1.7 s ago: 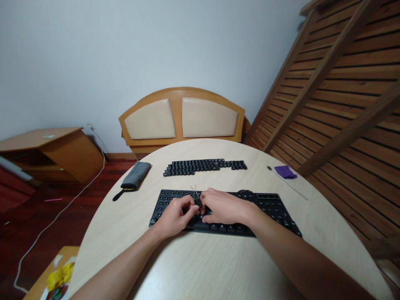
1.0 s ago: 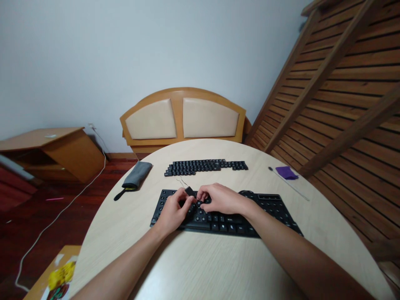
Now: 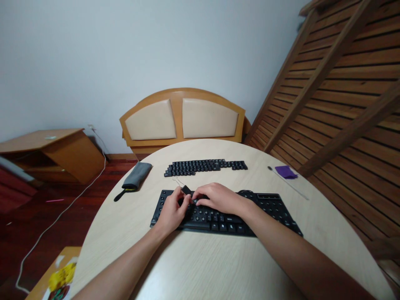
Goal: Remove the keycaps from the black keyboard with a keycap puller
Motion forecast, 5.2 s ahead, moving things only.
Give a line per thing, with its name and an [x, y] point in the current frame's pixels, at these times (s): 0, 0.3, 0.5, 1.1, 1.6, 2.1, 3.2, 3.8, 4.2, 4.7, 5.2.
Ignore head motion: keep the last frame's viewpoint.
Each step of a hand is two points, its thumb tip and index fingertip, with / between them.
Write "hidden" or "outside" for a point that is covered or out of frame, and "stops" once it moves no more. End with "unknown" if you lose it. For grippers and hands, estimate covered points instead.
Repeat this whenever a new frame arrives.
black keycap puller with wire loops: [186, 190] [188, 192] [189, 192] [188, 192] [188, 192] [187, 192] [186, 192] [192, 198] [193, 198] [193, 198] [196, 205]
black keycap: [196, 201] [197, 200] [202, 186] [198, 172] stops
left hand: [191, 194]/[187, 201] [192, 197]/[188, 203] [192, 196]/[189, 202] [192, 196]/[189, 202] [192, 196]/[189, 202] [192, 196]/[189, 202] [189, 197]/[187, 202] [196, 203]/[196, 207] [197, 203]/[195, 208] [195, 202]/[196, 209] [197, 210]/[198, 214]
right hand: [197, 203]/[192, 202] [197, 204]/[195, 199] [203, 190]/[200, 188] [200, 174]/[198, 172] [199, 174]/[198, 171] [198, 175]/[197, 172] [225, 207]/[215, 193] [225, 219]/[213, 193] [224, 219]/[212, 194] [215, 218]/[204, 201] [210, 220]/[204, 214]

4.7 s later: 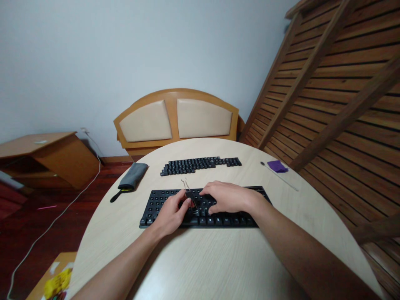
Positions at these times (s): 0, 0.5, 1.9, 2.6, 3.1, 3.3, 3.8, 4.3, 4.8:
black keycap puller with wire loops: [189, 195] [192, 201] [191, 197] [187, 192] [185, 189] stops
black keycap: hidden hidden hidden [195, 205] [194, 199] [192, 198] [194, 200] [196, 198] [204, 173]
left hand: [192, 198]/[192, 205] [193, 206]/[195, 210] [195, 203]/[191, 211] [190, 195]/[186, 203] [189, 193]/[186, 200] stops
right hand: [211, 212]/[200, 197] [206, 215]/[200, 210] [200, 218]/[199, 214] [199, 209]/[196, 204] [197, 204]/[190, 193] [195, 202]/[190, 200] [196, 203]/[190, 201] [198, 202]/[193, 197] [207, 175]/[205, 173]

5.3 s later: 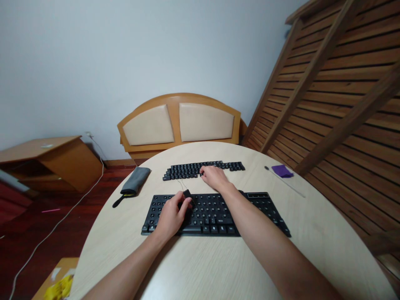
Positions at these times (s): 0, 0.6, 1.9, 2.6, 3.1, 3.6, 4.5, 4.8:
black keycap puller with wire loops: [187, 194] [187, 194] [186, 194] [186, 194] [187, 194] [194, 203] [199, 210] [200, 210]
left hand: [190, 198]/[187, 206] [190, 198]/[187, 206] [190, 197]/[187, 206] [190, 197]/[188, 206] [190, 198]/[188, 206] [196, 207]/[194, 214] [201, 216]/[196, 221] [201, 217]/[196, 222]
right hand: [204, 176]/[201, 174] [202, 176]/[199, 174] [201, 177]/[198, 174] [200, 177]/[198, 174] [209, 189]/[206, 185] [215, 209]/[206, 200] [212, 218]/[205, 210] [211, 222]/[206, 220]

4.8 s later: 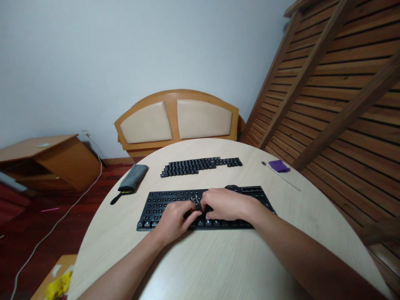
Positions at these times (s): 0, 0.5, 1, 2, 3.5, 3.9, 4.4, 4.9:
black keycap puller with wire loops: [198, 205] [193, 198] [189, 194] [183, 190] stops
black keycap: hidden [199, 214] [197, 209] [193, 203] [201, 170] stops
left hand: [199, 212]/[194, 217] [197, 204]/[193, 211] [193, 198]/[189, 205] [188, 195]/[185, 202] stops
right hand: [209, 216]/[204, 215] [203, 218]/[203, 214] [202, 214]/[198, 208] [195, 205]/[191, 203] [203, 172]/[200, 170] [203, 173]/[200, 169] [202, 173]/[199, 169] [209, 181]/[205, 177]

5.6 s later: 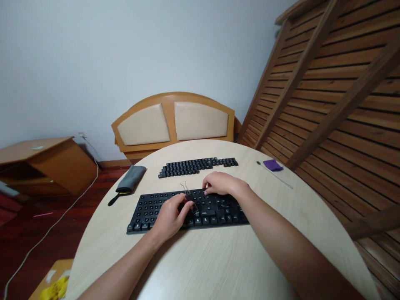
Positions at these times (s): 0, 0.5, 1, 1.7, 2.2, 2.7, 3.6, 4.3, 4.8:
black keycap puller with wire loops: [189, 197] [193, 202] [193, 202] [187, 193] [178, 186] [173, 186] [173, 188] [177, 189] [178, 189]
black keycap: hidden hidden hidden [194, 207] [190, 195] [185, 195] [196, 168] [201, 171] [201, 171]
left hand: [191, 201]/[189, 208] [196, 208]/[194, 214] [195, 206]/[194, 214] [191, 198]/[189, 205] [183, 190]/[182, 195] [180, 187]/[180, 193] [181, 186]/[180, 191] [185, 189]/[184, 193] [186, 188]/[184, 193]
right hand: [207, 194]/[204, 190] [205, 211]/[200, 206] [202, 219]/[201, 212] [200, 215]/[198, 211] [196, 198]/[188, 193] [187, 196]/[187, 197] [196, 169]/[194, 169] [204, 173]/[201, 169] [205, 172]/[201, 169]

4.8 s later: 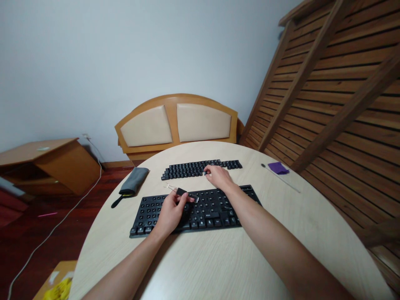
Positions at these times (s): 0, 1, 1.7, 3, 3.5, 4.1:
black keycap puller with wire loops: [181, 193] [181, 192] [181, 192] [183, 195] [189, 202] [195, 206]
left hand: [189, 192]/[188, 196] [188, 192]/[187, 196] [189, 192]/[187, 196] [190, 198]/[189, 203] [195, 208]/[196, 198] [201, 213]/[201, 209]
right hand: [209, 175]/[204, 171] [207, 174]/[204, 172] [208, 175]/[204, 172] [209, 209]/[206, 199] [207, 222]/[203, 217] [207, 220]/[203, 217]

